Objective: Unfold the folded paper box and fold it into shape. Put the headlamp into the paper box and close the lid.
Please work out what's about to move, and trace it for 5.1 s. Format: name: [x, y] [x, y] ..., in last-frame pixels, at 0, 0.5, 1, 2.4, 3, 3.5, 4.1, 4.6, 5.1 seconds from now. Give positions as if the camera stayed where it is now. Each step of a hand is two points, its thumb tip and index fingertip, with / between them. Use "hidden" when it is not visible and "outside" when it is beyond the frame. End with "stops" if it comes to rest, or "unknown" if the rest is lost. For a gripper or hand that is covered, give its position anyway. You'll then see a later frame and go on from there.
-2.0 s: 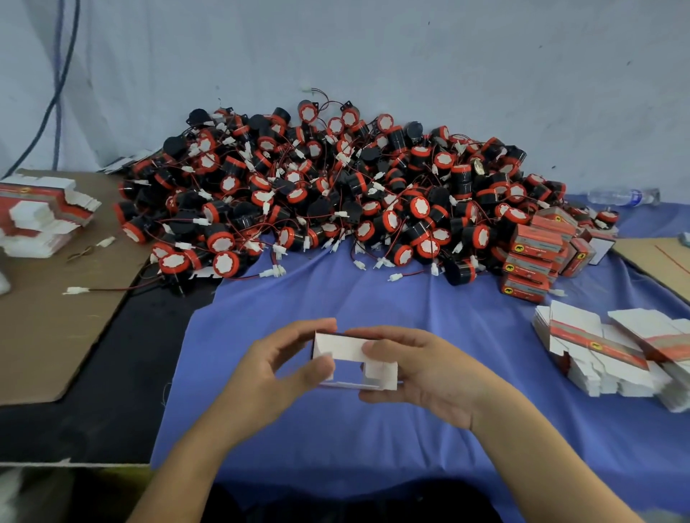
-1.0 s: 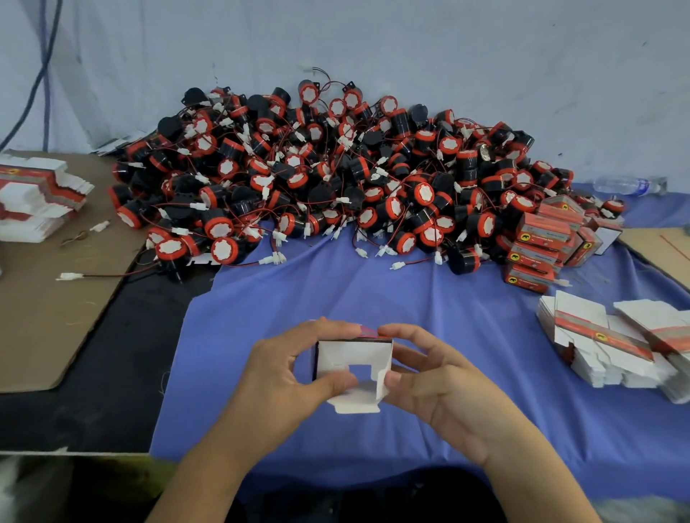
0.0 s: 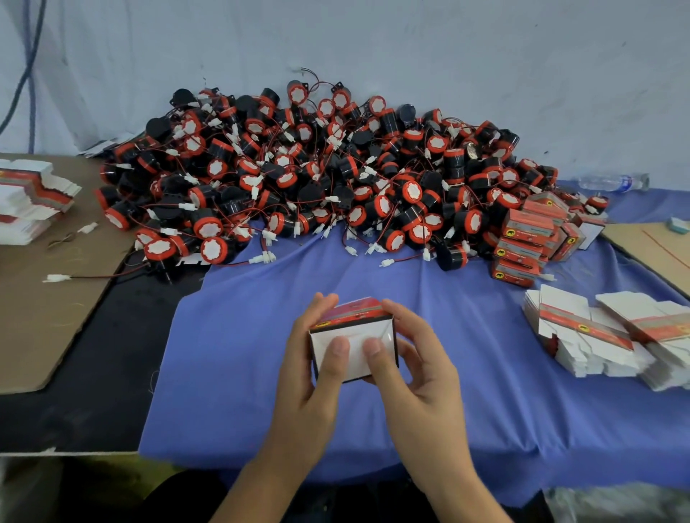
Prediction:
red and white paper box: [353, 339] [368, 338] [372, 351] [369, 324] [366, 358] [366, 366] stops
red and black headlamp: [392, 239] [392, 239] [392, 239] [392, 239] [392, 239] [392, 239] [392, 233] [386, 214] [392, 212]
left hand: [342, 340]/[331, 296] [362, 346]/[363, 310] [341, 333]/[361, 327] [363, 353]/[346, 305] [355, 379]/[338, 332] [366, 261]/[370, 247] [399, 239]/[385, 227] [387, 216]/[383, 199] [410, 227]/[397, 194]
right hand: [372, 343]/[385, 303] [375, 347]/[391, 322] [362, 355]/[413, 311] [393, 345]/[418, 301] [418, 348]/[400, 343] [400, 253]/[409, 240] [389, 249]/[403, 226] [403, 232]/[414, 218] [417, 210]/[407, 204]

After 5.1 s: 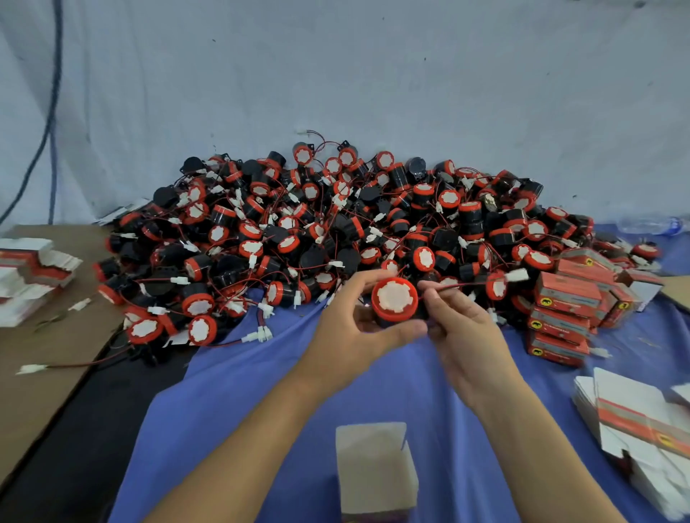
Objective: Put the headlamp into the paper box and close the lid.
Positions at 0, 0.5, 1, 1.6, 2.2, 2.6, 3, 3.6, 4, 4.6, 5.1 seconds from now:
red and white paper box: [375, 474] [375, 474] [374, 467] [379, 460] [385, 473] [381, 467] [383, 449] [385, 450] [393, 458] [399, 470] [393, 493]
red and black headlamp: [395, 300] [364, 450] [363, 497] [363, 486] [373, 481] [373, 488] [364, 499] [368, 501] [371, 502] [398, 496] hidden
left hand: [416, 321]/[399, 278] [389, 494]/[359, 417] [363, 492]/[354, 477] [369, 499]/[375, 472] [364, 506]/[376, 483] outside/[383, 493] outside outside/[390, 514] outside outside outside/[373, 502]
right hand: [427, 293]/[414, 285] [424, 363]/[429, 371] [399, 447]/[403, 458] [408, 431]/[412, 448] [405, 433]/[407, 440] [396, 447]/[398, 445] [362, 457]/[366, 468] [364, 476]/[374, 496] [388, 496]/[360, 501] [422, 477]/[415, 446] outside/[406, 470]

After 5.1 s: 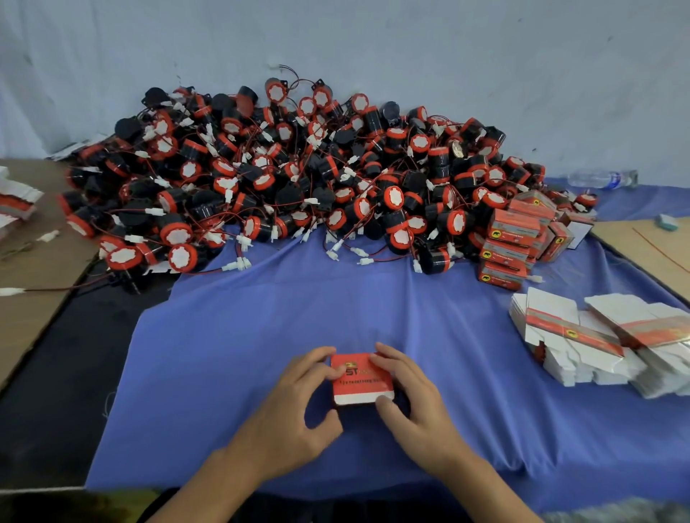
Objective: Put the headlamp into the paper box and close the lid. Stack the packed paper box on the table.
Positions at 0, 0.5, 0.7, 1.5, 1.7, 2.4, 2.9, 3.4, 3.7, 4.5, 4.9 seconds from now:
red and white paper box: [361, 380] [358, 383] [359, 382] [357, 381] [359, 379] [463, 284] [467, 268] [464, 273] stops
red and white paper box: [572, 333] [572, 333] [572, 333] [572, 333] [572, 333] [572, 333] [572, 333] [572, 333] [569, 331] [452, 317] [362, 343]
left hand: [337, 413]/[345, 380] [340, 380]/[349, 361] [340, 393]/[347, 367] [316, 410]/[336, 402] [346, 435]/[340, 369] [445, 291]/[445, 285] [458, 287]/[462, 272] [517, 286]/[516, 285] [540, 335]/[523, 334] [412, 309]/[414, 320] [354, 391]/[330, 287]
right hand: [382, 394]/[371, 357] [378, 382]/[369, 357] [378, 388]/[366, 361] [401, 425]/[373, 390] [393, 429]/[377, 363] [452, 299]/[470, 274] [454, 292]/[476, 268] [526, 294]/[528, 267] [552, 347]/[553, 323] [440, 288]/[462, 271] [380, 279]/[392, 304]

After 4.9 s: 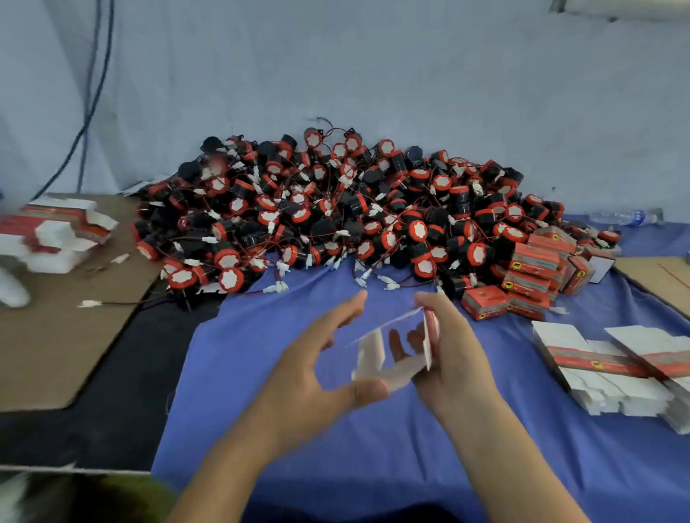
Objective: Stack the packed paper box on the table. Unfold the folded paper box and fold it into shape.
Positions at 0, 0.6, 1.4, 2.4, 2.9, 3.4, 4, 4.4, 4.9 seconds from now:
red and white paper box: [395, 349] [361, 368] [358, 373] [358, 371] [349, 370] [361, 365] [356, 368] [361, 362] [379, 390]
left hand: [390, 383]/[369, 300] [345, 388]/[334, 315] [357, 406]/[345, 321] [341, 381]/[340, 341] [333, 368]/[322, 331] [336, 375]/[340, 335] [348, 393]/[347, 374] [357, 396]/[344, 378] [349, 395]/[344, 380]
right hand: [409, 297]/[420, 319] [378, 330]/[359, 316] [387, 347]/[367, 337] [390, 363]/[403, 330] [385, 400]/[364, 372] [366, 389]/[382, 342] [354, 404]/[380, 363] [364, 396]/[385, 343] [367, 399]/[391, 342]

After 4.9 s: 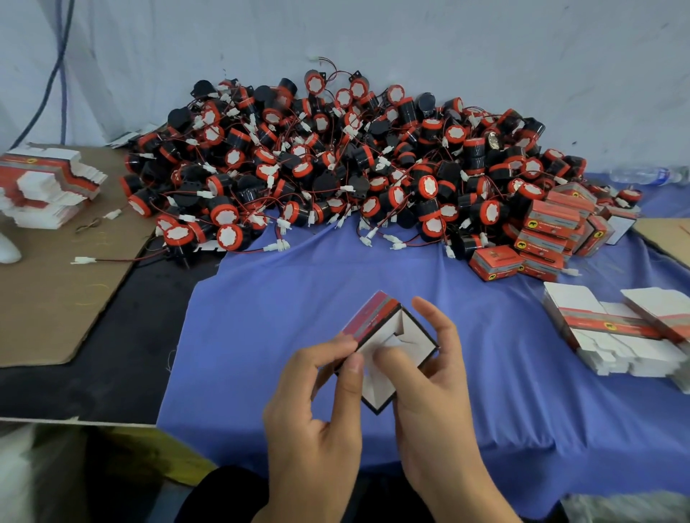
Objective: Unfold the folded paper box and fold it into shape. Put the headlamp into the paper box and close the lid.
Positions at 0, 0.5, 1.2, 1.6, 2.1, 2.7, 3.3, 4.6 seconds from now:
red and white paper box: [386, 349] [394, 342] [358, 340] [357, 346] [357, 346] [357, 346] [357, 346] [366, 331]
red and black headlamp: [295, 211] [295, 211] [295, 211] [295, 211] [294, 206] [302, 193] [337, 230] [357, 340]
left hand: [357, 355]/[353, 340] [378, 359]/[364, 335] [345, 367]/[341, 338] [306, 322]/[307, 301] [300, 225]/[307, 221] [319, 195]/[300, 193] [361, 252]/[341, 213] [366, 361]/[366, 336]
right hand: [376, 359]/[403, 300] [358, 371]/[417, 277] [368, 366]/[379, 356] [429, 294]/[401, 297] [300, 223]/[294, 198] [312, 214]/[307, 187] [360, 241]/[360, 219] [374, 326]/[371, 333]

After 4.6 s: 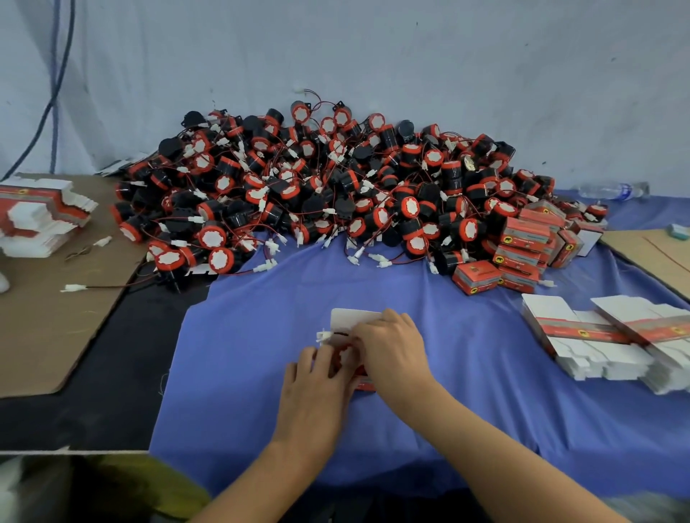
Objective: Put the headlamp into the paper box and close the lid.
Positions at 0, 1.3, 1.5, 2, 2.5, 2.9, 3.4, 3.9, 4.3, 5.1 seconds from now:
red and white paper box: [357, 347] [352, 351] [351, 353] [351, 368] [354, 375] [355, 377] [353, 378] [369, 360] [471, 266] [488, 256]
left hand: [357, 376]/[356, 352] [332, 362]/[317, 345] [334, 357]/[331, 358] [338, 359]/[340, 342] [341, 380]/[343, 352] [342, 389]/[347, 359] [319, 408]/[336, 378] [351, 382]/[352, 352] [453, 276]/[457, 261] [530, 288]/[537, 274]
right hand: [363, 341]/[361, 349] [351, 351]/[378, 340] [385, 340]/[374, 358] [368, 357]/[365, 344] [365, 381]/[367, 346] [374, 381]/[366, 354] [376, 400]/[365, 368] [401, 393]/[385, 348] [473, 290]/[490, 255] [545, 293]/[545, 264]

